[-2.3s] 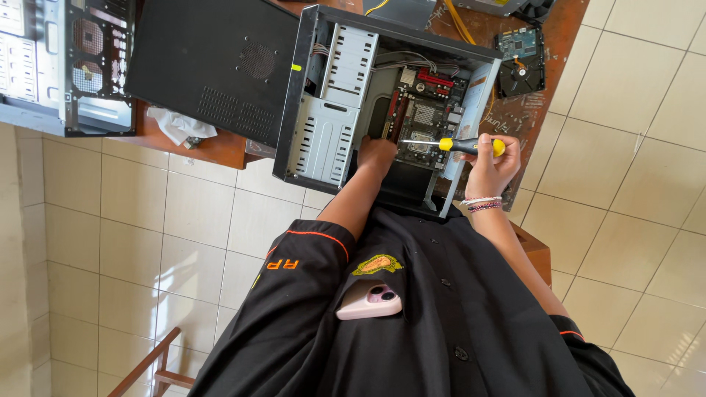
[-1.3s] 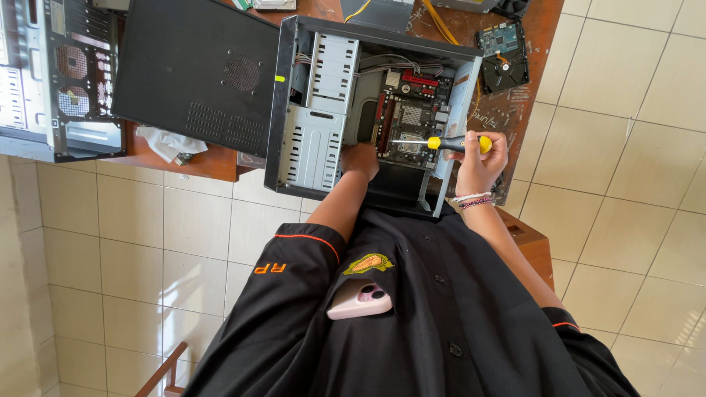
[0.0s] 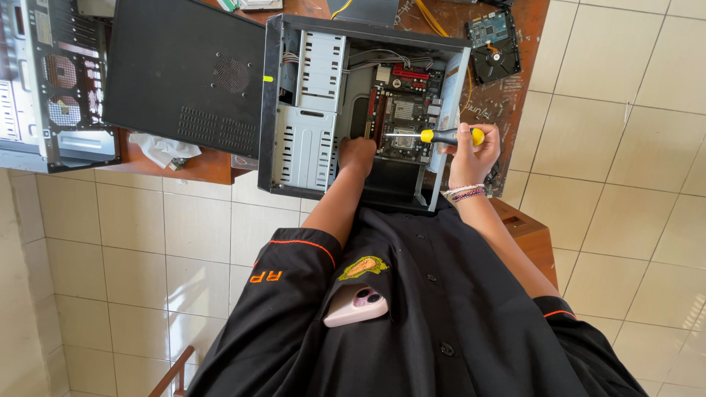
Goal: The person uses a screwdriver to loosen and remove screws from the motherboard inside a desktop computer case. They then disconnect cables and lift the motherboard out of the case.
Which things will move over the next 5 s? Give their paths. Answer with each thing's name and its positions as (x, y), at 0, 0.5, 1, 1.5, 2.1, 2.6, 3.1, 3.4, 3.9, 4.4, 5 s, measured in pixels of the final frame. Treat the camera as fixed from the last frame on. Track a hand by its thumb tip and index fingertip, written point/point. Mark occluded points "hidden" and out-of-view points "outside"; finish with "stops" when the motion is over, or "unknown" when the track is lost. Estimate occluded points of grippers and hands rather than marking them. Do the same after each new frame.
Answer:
left hand: (363, 158)/(365, 163) (363, 154)/(367, 162) (367, 157)/(367, 160) (366, 152)/(362, 158) (363, 146)/(362, 159) (364, 154)/(358, 141) (369, 150)/(365, 162) (368, 148)/(361, 155) (368, 147)/(364, 162) (369, 150)/(357, 140) (369, 152)/(358, 149)

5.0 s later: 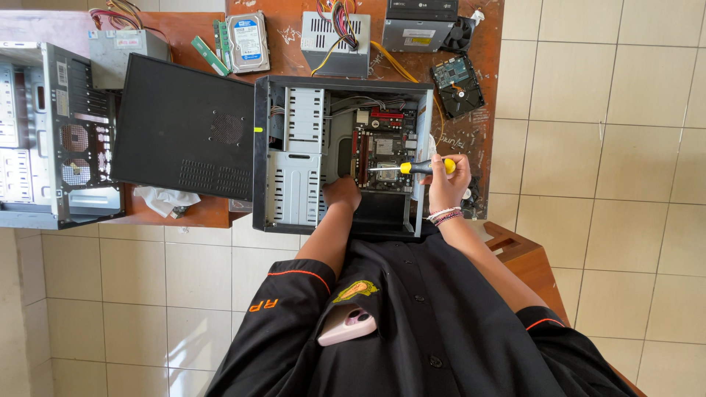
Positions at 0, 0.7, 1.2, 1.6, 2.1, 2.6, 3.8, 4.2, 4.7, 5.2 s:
yellow and black screwdriver: (416, 168) (420, 168) (480, 172) (448, 178) (495, 169) (476, 157) (500, 195) (494, 193) (491, 192) (466, 208)
left hand: (356, 187)/(346, 186) (351, 182)/(342, 183) (366, 168)/(370, 170) (422, 168)/(427, 173) (412, 185)/(420, 179) (391, 192)/(395, 183) (370, 177)/(349, 170) stops
right hand: (437, 155)/(442, 161) (443, 153)/(447, 160) (518, 137)/(497, 146) (427, 171)/(426, 165) (478, 147)/(481, 152) (466, 132)/(469, 138) (516, 168)/(510, 172) (511, 165)/(506, 169) (511, 164)/(506, 169) (470, 178)/(475, 183)

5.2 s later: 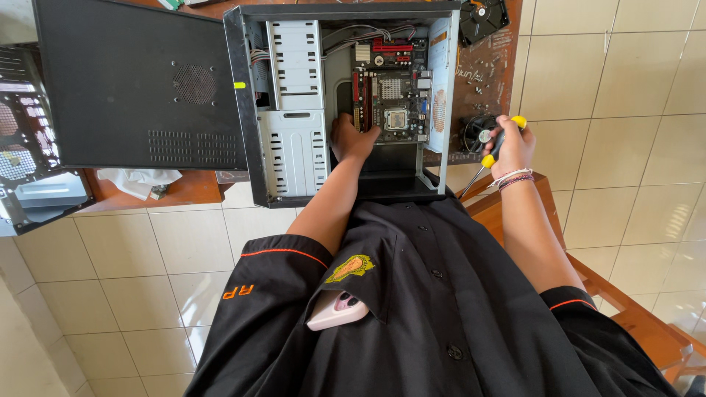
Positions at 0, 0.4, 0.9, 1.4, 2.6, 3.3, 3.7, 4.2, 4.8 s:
yellow and black screwdriver: (493, 153) (478, 158) (482, 159) (469, 167) (447, 171) (499, 144) (440, 135) stops
left hand: (376, 129)/(354, 120) (377, 129)/(354, 122) (376, 129)/(354, 122) (377, 129)/(355, 122) (376, 130)/(354, 118) (390, 108)/(393, 99) (420, 143)/(437, 129) (421, 142)/(433, 128) (421, 141)/(425, 134)
right hand: (499, 118)/(503, 123) (477, 124)/(478, 126) (480, 123)/(483, 124) (454, 133)/(454, 127) (420, 156)/(429, 149) (527, 141)/(515, 126) (439, 139)/(457, 120) (434, 139)/(449, 119) (430, 141)/(444, 119)

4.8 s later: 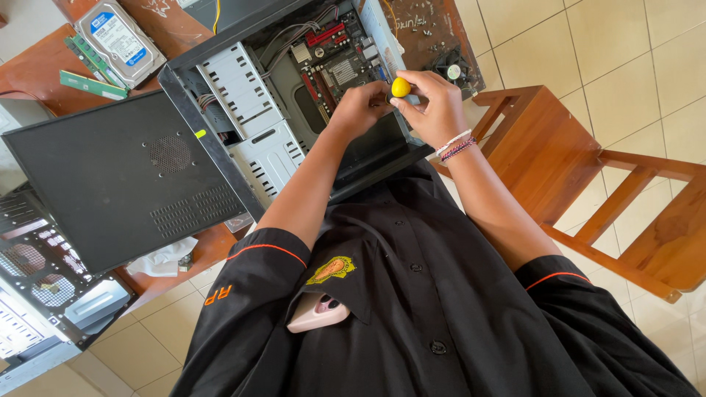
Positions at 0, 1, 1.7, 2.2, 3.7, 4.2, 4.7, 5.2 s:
left hand: (392, 108)/(392, 99) (390, 107)/(400, 99) (390, 115)/(393, 103) (391, 109)/(405, 99) (404, 112)/(403, 88) (411, 109)/(397, 89) (407, 112)/(403, 89) (406, 113)/(405, 91)
right hand: (395, 102)/(397, 74) (396, 103)/(421, 99) (399, 116)/(409, 100) (394, 113)/(417, 97) (409, 109)/(396, 90) (404, 98)/(410, 83) (409, 106)/(397, 84) (412, 109)/(399, 98)

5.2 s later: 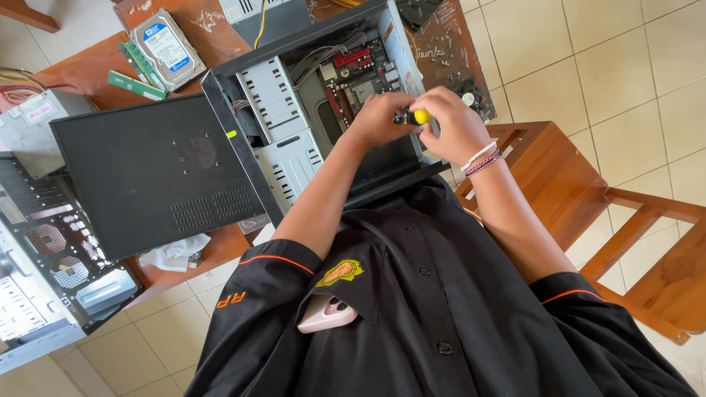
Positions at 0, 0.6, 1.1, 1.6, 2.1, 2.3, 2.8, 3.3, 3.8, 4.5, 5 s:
left hand: (421, 131)/(422, 112) (419, 128)/(417, 113) (418, 134)/(414, 118) (416, 125)/(423, 111) (423, 124)/(424, 104) (419, 126)/(419, 107) (422, 131)/(423, 107) (419, 130)/(410, 118) (411, 131)/(409, 113) (411, 130)/(407, 121) (412, 128)/(409, 120)
right hand: (428, 126)/(417, 115) (415, 121)/(414, 105) (424, 128)/(414, 114) (423, 121)/(413, 113) (422, 117)/(418, 98) (413, 121)/(425, 79) (424, 127)/(415, 105) (421, 125)/(420, 106) (411, 123)/(426, 115) (423, 127)/(416, 111) (419, 124)/(413, 111)

